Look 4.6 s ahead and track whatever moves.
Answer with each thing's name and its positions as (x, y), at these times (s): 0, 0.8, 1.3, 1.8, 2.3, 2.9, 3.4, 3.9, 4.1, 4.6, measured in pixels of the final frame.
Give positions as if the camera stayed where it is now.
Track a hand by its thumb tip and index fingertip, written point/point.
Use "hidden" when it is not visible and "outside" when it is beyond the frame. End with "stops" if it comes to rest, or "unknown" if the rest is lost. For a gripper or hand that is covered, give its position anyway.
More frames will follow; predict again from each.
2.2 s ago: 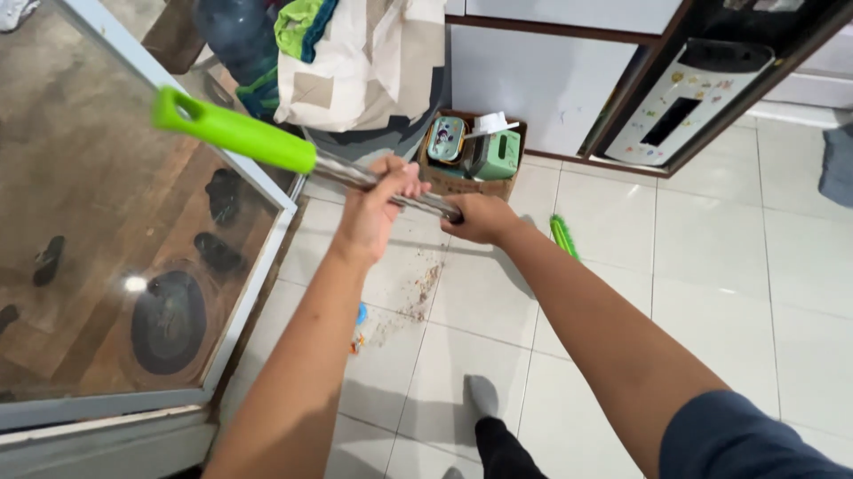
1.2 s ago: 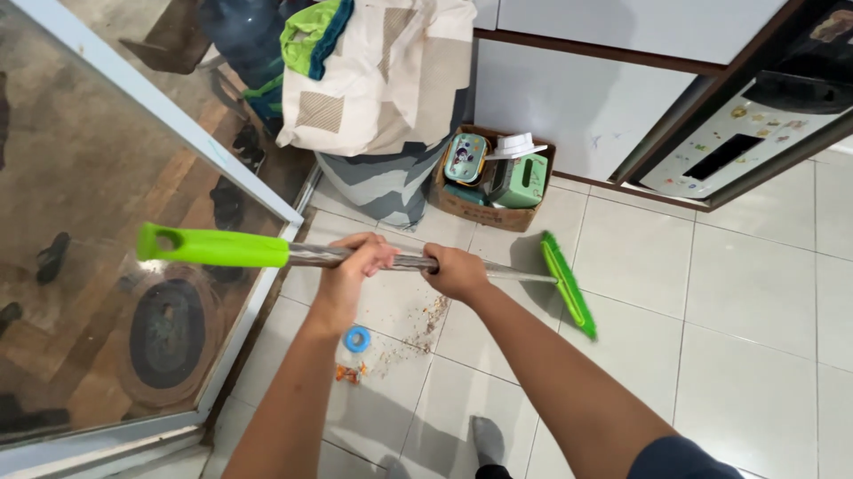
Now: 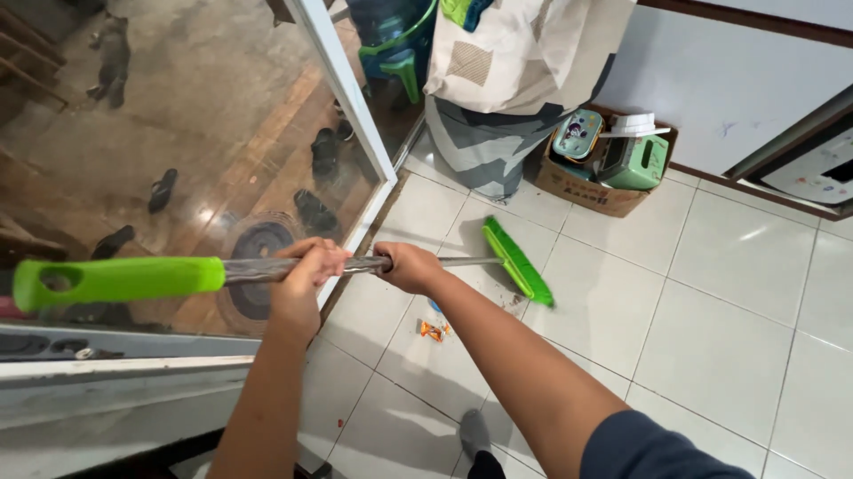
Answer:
green broom with metal handle: (382, 263) (505, 267) (399, 247) (327, 242) (391, 225) (425, 234) (321, 246) (350, 238) (351, 245) (265, 298)
left hand: (329, 251)/(319, 274) (470, 249)/(466, 266) (349, 201)/(342, 222) (263, 191)/(246, 217) (326, 193)/(312, 221) (385, 226)/(389, 239) (246, 212)/(244, 228) (303, 240)/(304, 254) (315, 252)/(312, 271) (180, 289)/(177, 300)
right hand: (374, 271)/(380, 264) (495, 274)/(498, 268) (391, 254)/(398, 248) (323, 250)/(327, 237) (392, 239)/(391, 228) (418, 245)/(426, 233) (317, 260)/(321, 248) (357, 252)/(359, 237) (354, 258)/(354, 244) (260, 310)/(276, 296)

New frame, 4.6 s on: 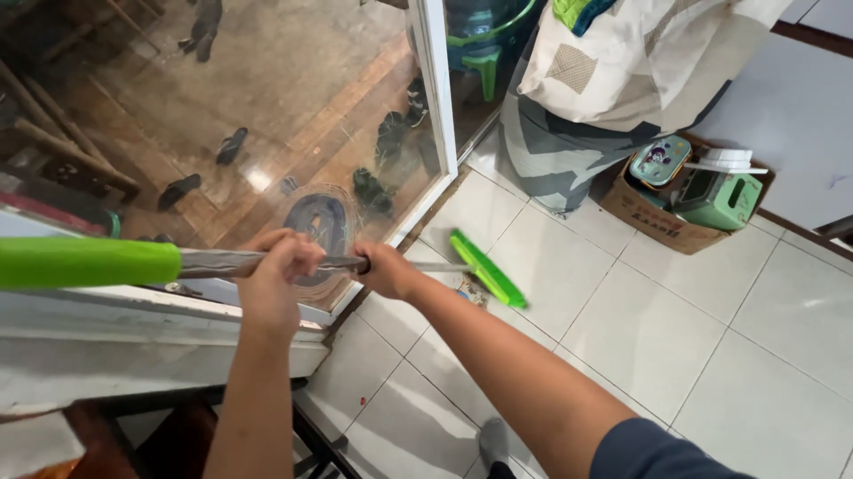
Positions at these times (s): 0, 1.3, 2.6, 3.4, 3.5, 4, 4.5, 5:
green broom with metal handle: (361, 265) (474, 295) (278, 300) (316, 241) (318, 234) (311, 213) (300, 196) (298, 183)
blue plastic ring: hidden hidden (397, 299) (412, 288) stops
left hand: (302, 243)/(299, 253) (391, 226)/(380, 256) (94, 235)/(64, 291) (245, 191)/(227, 196) (248, 178)/(229, 182) (241, 141)/(230, 139) (244, 138)/(213, 124) (262, 139)/(210, 111)
right hand: (345, 276)/(360, 265) (455, 296)/(466, 296) (268, 295)/(291, 288) (321, 255)/(316, 227) (321, 245)/(316, 217) (306, 219)/(313, 199) (297, 200)/(302, 182) (296, 187)/(301, 168)

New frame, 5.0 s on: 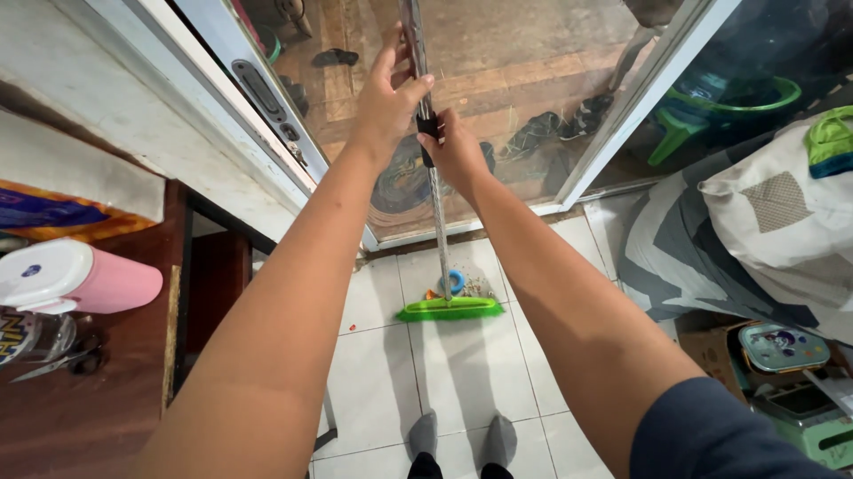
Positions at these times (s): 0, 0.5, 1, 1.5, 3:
green broom with metal handle: (428, 136) (422, 126) (420, 118) (422, 121) (380, 131)
left hand: (429, 81)/(403, 25) (434, 84)/(395, 30) (436, 84)/(393, 35) (441, 84)/(394, 36) (362, 153)/(334, 97)
right hand: (421, 135)/(437, 121) (411, 139)/(430, 110) (409, 133)/(429, 102) (410, 133)/(429, 101) (513, 111)/(524, 73)

